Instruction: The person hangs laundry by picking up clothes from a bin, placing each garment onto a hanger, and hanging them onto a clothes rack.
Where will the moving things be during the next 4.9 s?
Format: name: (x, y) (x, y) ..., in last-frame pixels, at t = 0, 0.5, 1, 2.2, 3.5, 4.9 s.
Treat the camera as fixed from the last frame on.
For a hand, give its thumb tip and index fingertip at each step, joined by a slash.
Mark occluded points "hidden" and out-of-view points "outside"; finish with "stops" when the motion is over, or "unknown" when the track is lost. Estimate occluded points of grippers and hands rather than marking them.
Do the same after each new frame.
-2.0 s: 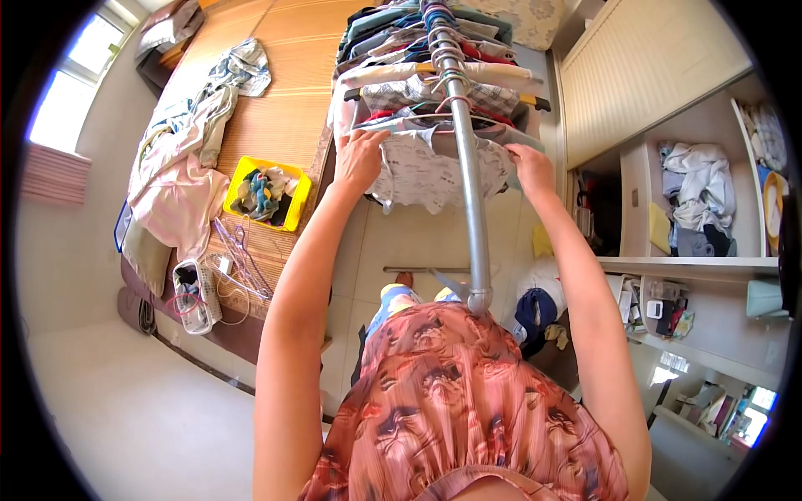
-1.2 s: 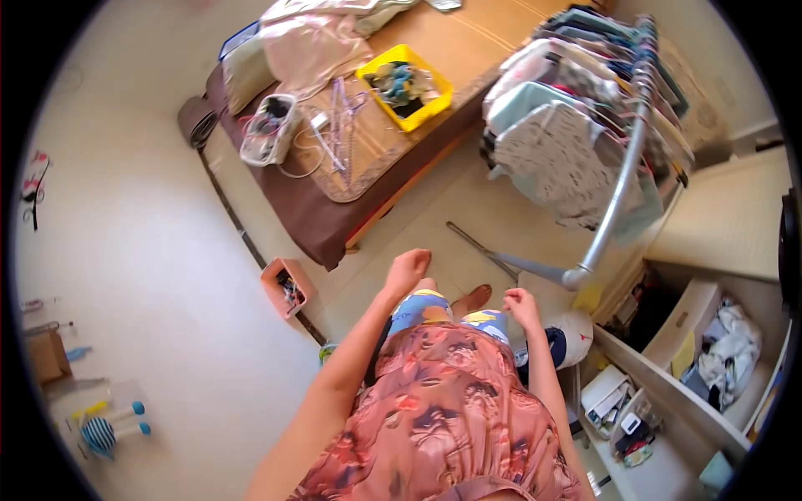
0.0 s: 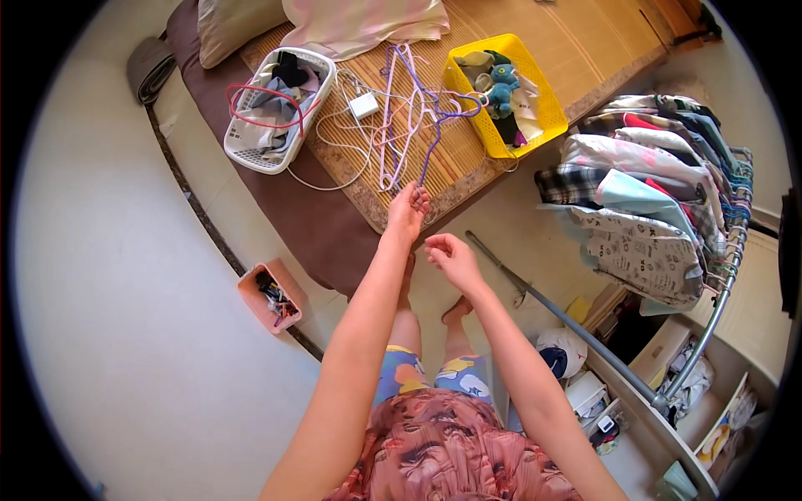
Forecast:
silver metal hanger: (391, 106) (384, 128) (352, 139) (476, 188) (513, 239) (480, 345)
purple hanger: (429, 115) (429, 115) (415, 176) (408, 142) (431, 188) (431, 188)
pale lilac plastic hanger: (403, 119) (403, 119) (403, 153) (426, 143) (464, 208) (482, 244)
left hand: (408, 181)/(416, 181) (392, 189)/(398, 184) (355, 191)/(365, 188) (375, 196)/(382, 184) (435, 239)/(429, 234) (497, 351)/(495, 341)
right hand: (430, 249)/(425, 241) (439, 276)/(434, 266) (459, 292)/(458, 282) (510, 210)/(506, 198) (520, 270)/(511, 262) (504, 392)/(504, 386)

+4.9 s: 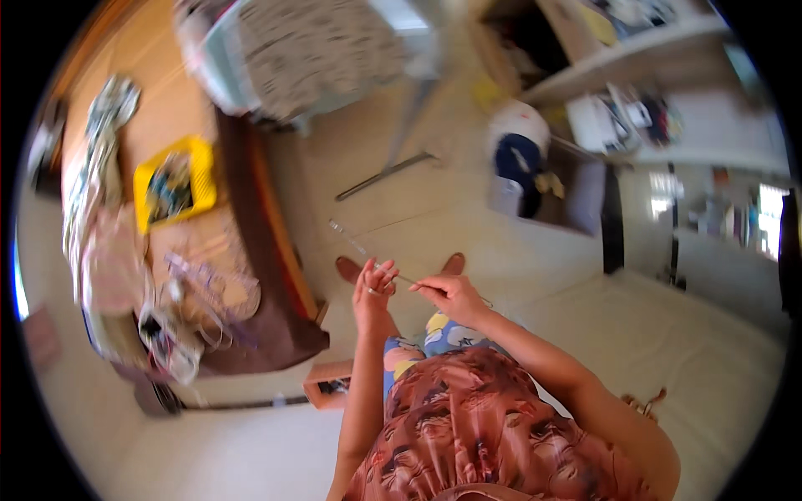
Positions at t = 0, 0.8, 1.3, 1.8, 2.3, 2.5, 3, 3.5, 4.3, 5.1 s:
navy blue children's pants: (519, 167) (519, 167) (519, 167) (518, 173) (499, 204) (498, 204) (510, 204) (608, 194) (662, 206) (646, 213)
silver metal hanger: (388, 269) (557, 229) (560, 206) (574, 196) (569, 185) (569, 188) (567, 194) (612, 194) (687, 165) (674, 190)
left hand: (371, 271)/(375, 259) (551, 238)/(551, 242) (513, 196)/(510, 196) (512, 167)/(516, 150) (488, 188)/(487, 190) (496, 194)/(482, 184) (504, 212)/(500, 209) (612, 224)/(609, 215) (653, 249)/(652, 223) (676, 227)/(667, 208)
right hand: (425, 287)/(418, 283) (569, 247)/(570, 232) (563, 226)/(561, 217) (575, 215)/(573, 204) (573, 208)/(571, 194) (575, 211)/(571, 197) (576, 219)/(571, 206) (618, 217)/(616, 211) (681, 203)/(682, 195) (669, 215)/(670, 210)

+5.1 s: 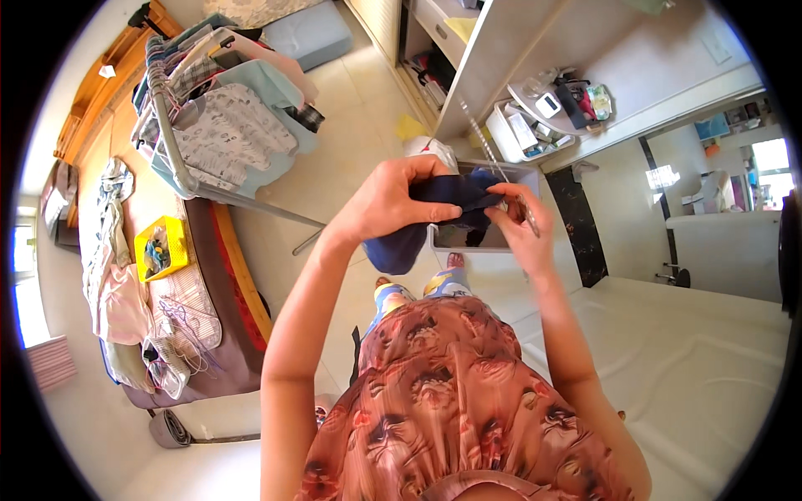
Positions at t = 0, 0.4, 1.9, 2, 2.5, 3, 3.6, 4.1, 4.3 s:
navy blue children's pants: (432, 210) (432, 201) (494, 211) (497, 213) (512, 235) (501, 213) (348, 286) (256, 389) (242, 406)
silver metal hanger: (496, 169) (508, 167) (526, 177) (527, 180) (539, 173) (540, 174) (346, 249) (230, 343) (217, 371)
left hand: (457, 212)/(443, 195) (456, 174)/(454, 158) (434, 161)/(445, 157) (439, 170)/(446, 166) (482, 230)/(470, 223) (460, 187)/(461, 184) (305, 293)/(297, 285) (245, 408)/(237, 399) (237, 409)/(232, 400)
right hand: (500, 201)/(498, 194) (476, 170)/(465, 164) (541, 224)/(551, 220) (540, 233)/(552, 226) (549, 238)/(562, 231) (554, 227)/(563, 223) (400, 281)/(399, 270) (259, 346)/(251, 342) (225, 371)/(206, 367)

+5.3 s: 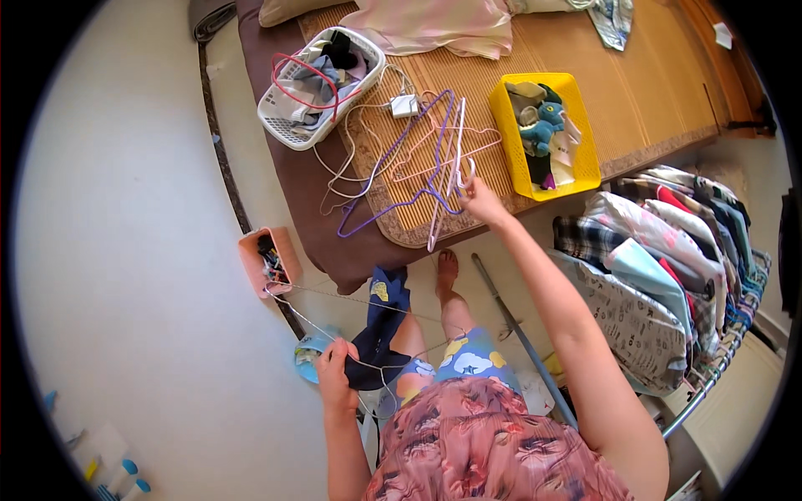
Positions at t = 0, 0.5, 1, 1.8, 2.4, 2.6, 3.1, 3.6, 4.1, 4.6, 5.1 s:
navy blue children's pants: (380, 332) (365, 298) (377, 283) (376, 267) (378, 265) (368, 254) (375, 251) (371, 232) (389, 213) (375, 223) (340, 206)
silver metal hanger: (357, 332) (352, 291) (364, 280) (356, 235) (359, 215) (342, 212) (438, 153) (395, 112) (394, 93) (390, 102) (412, 126)
purple hanger: (407, 169) (367, 150) (377, 174) (340, 156) stops
pale lilac plastic hanger: (451, 173) (392, 155) (424, 185) (397, 149) (367, 133) (341, 96) (439, 126) (423, 125) (369, 118) (337, 124) (392, 224)
small salmon pink hanger: (436, 148) (434, 134) (420, 155) (447, 152) (451, 155) (445, 146) (455, 138) (469, 161) (448, 135) (543, 58) (533, 147)
left hand: (338, 338)/(350, 355) (338, 300)/(347, 316) (361, 280)/(372, 299) (361, 238)/(372, 258) (361, 218)/(374, 239) (352, 212)/(364, 234) (367, 167)/(384, 183) (360, 129)/(371, 166) (379, 132)/(390, 159) (371, 134)/(380, 152) (334, 144)/(335, 112)
right hand: (457, 196)/(464, 177) (406, 149)/(405, 140) (454, 153)/(455, 156) (499, 121)/(477, 118) (488, 144)/(470, 132) (471, 164)/(455, 149) (476, 175)/(459, 145) (474, 208)/(452, 173) (461, 169)/(429, 145) (488, 83)/(463, 61) (583, 231)/(596, 204)

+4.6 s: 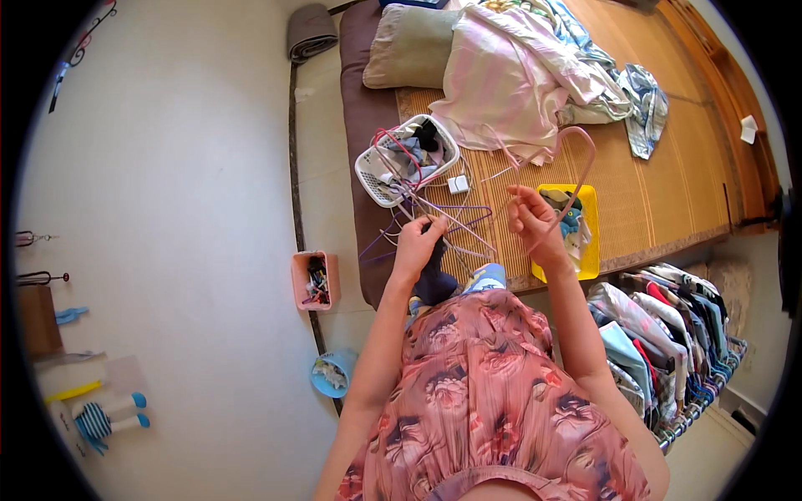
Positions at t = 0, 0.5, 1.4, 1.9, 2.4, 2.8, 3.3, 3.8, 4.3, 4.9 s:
navy blue children's pants: (434, 273) (419, 255) (442, 388) (497, 386) (506, 387) (500, 365) (507, 356) (535, 368) (540, 403) (536, 418)
silver metal hanger: (457, 194) (466, 199) (482, 207) stops
pale lilac plastic hanger: (420, 200) (451, 436) stops
small salmon pink hanger: (558, 188) (521, 265) (529, 442) (551, 494) (545, 490) outside outside outside outside outside
left hand: (444, 218)/(446, 229) (425, 221)/(426, 198) (436, 443)/(468, 424) (466, 370)/(479, 368) (520, 397)/(538, 389) (526, 385)/(540, 371) (526, 348)/(544, 333) (537, 358)/(553, 348) (550, 380)/(555, 366) (538, 414)/(556, 411)
right hand: (518, 206)/(508, 189) (552, 299)/(562, 285) (481, 397)/(510, 388) (529, 429)/(541, 432) (534, 436)/(536, 439) (556, 458)/(567, 441) (537, 432)/(538, 422) (544, 429)/(550, 420) (568, 451)/(568, 441) (559, 447)/(559, 443)

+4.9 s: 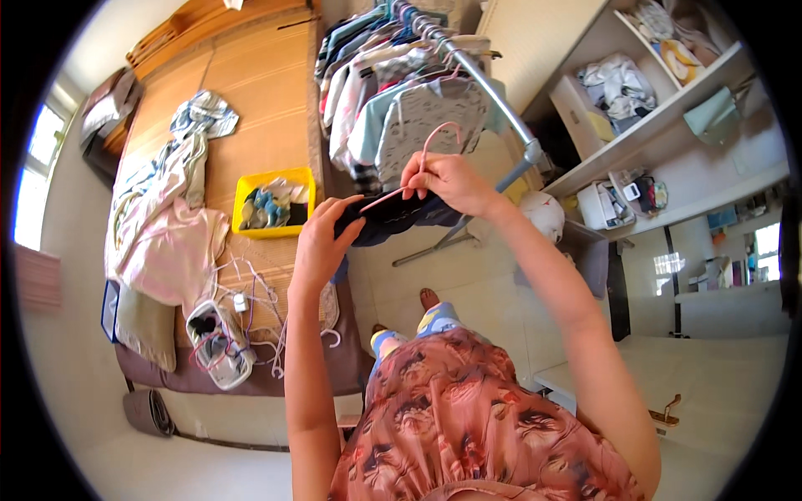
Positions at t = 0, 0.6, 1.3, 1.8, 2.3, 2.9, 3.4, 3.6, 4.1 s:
navy blue children's pants: (401, 215) (431, 163) (428, 134) (431, 136) stops
pale lilac plastic hanger: (298, 336) (298, 336) (298, 336) (298, 336) (298, 336) (215, 337) (218, 340) (230, 335) (434, 293)
small salmon pink hanger: (407, 182) (469, 107) (454, 86) (452, 82) (441, 84) (441, 84) hidden hidden hidden
left hand: (361, 221)/(359, 201) (405, 150)/(403, 146) (401, 132)/(396, 122) (400, 124)/(396, 116) (389, 226)/(382, 216) (328, 331)/(323, 326) (316, 346)/(312, 338) (315, 347)/(311, 337) (397, 330)/(403, 317)
right hand: (412, 181)/(407, 183) (539, 141)/(537, 135) (495, 126)/(492, 116) (482, 114)/(478, 106) (494, 218)/(492, 218) (334, 306)/(332, 306) (348, 321)/(333, 310) (350, 321)/(326, 310) (426, 336)/(419, 324)

